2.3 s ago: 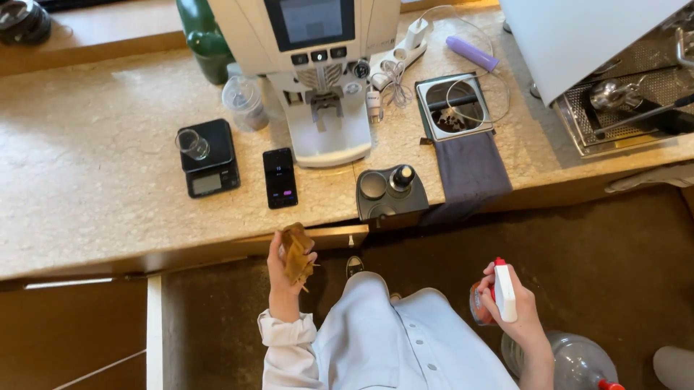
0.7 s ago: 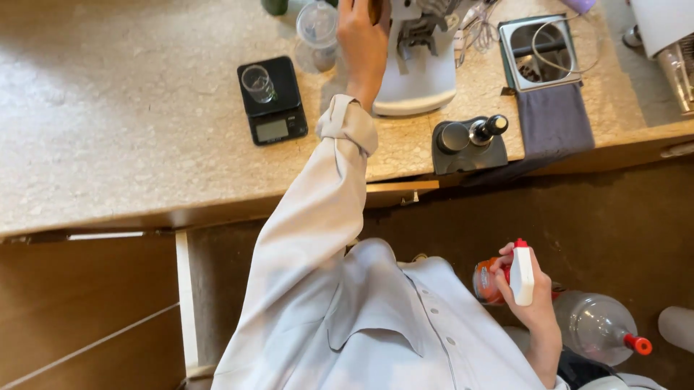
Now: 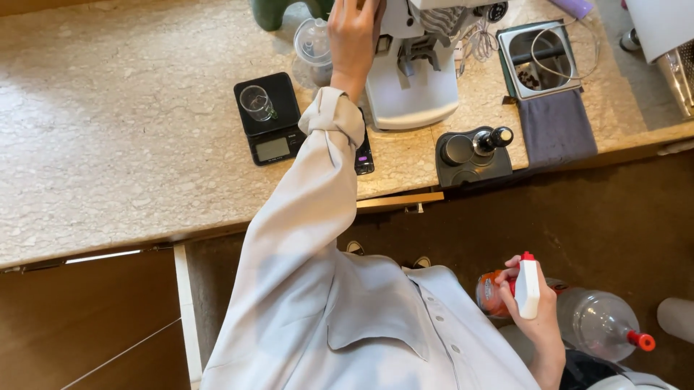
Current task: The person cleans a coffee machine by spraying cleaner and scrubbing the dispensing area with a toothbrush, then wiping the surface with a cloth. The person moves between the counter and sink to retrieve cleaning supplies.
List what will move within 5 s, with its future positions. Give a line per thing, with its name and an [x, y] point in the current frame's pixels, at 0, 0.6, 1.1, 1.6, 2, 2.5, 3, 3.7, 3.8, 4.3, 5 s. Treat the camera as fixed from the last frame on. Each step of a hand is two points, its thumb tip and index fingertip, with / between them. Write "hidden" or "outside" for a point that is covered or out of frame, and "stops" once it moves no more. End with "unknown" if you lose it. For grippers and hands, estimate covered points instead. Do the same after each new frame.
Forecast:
brown cleaning cloth: [377, 9] outside [373, 38] [409, 32] [406, 39] [385, 17] [380, 25] [599, 153] [681, 142] [657, 74] outside
red spray bottle with white trigger head: [507, 290] [509, 295] [522, 302] [516, 291] [513, 293] [504, 280] [514, 289] [606, 210] [648, 189] [600, 135] [490, 172]
right hand: [503, 281]/[510, 264] [504, 285]/[512, 269] [516, 293]/[525, 280] [511, 284]/[520, 271] [507, 285]/[514, 271] [496, 272]/[503, 257] [509, 280]/[516, 265] [609, 208]/[592, 190] [634, 186]/[623, 161] [603, 147]/[636, 68] outside

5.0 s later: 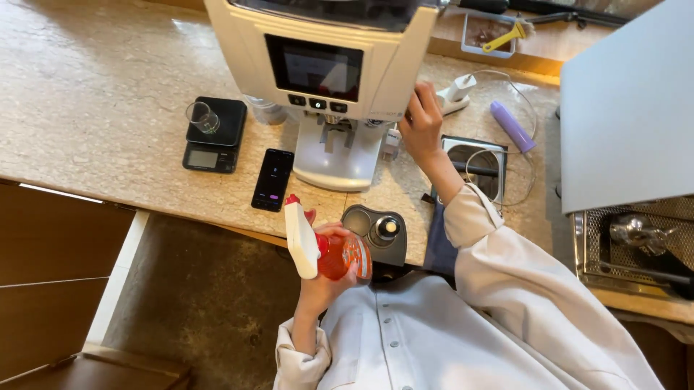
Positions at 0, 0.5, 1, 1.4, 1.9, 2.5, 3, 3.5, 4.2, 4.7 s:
brown cleaning cloth: [410, 112] [398, 122] [387, 131] [413, 128] [426, 95] [514, 242] [555, 278] [584, 255] [506, 175] [420, 85]
red spray bottle with white trigger head: [331, 253] [319, 252] [317, 245] [304, 252] [319, 243] [450, 237] [499, 241] [516, 249] [428, 159] [448, 195]
left hand: [358, 267]/[346, 240] [344, 263]/[329, 234] [345, 260]/[331, 228] [330, 261]/[316, 232] [343, 250]/[334, 226] [471, 248]/[465, 225] [518, 254]/[504, 236] [533, 242]/[532, 221] [446, 133]/[429, 126] [444, 161]/[428, 142]
right hand: [394, 94]/[399, 96] [394, 109]/[405, 107] [402, 108]/[402, 114] [420, 108]/[417, 104] [404, 90]/[417, 78] [530, 212]/[530, 209] [550, 251]/[547, 243] [601, 228]/[597, 221] [515, 144]/[515, 136] [411, 64]/[418, 57]

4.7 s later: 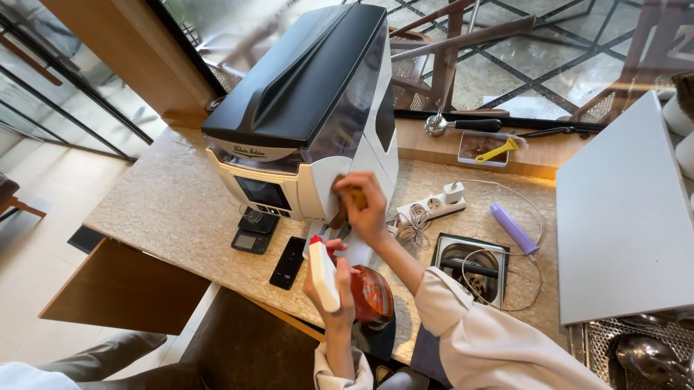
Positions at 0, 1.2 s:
brown cleaning cloth: [348, 203] [373, 176]
red spray bottle with white trigger head: [352, 289] [334, 311]
left hand: [346, 261]/[342, 245] [324, 292]/[325, 272]
right hand: [342, 189]/[342, 185] [374, 182]/[381, 162]

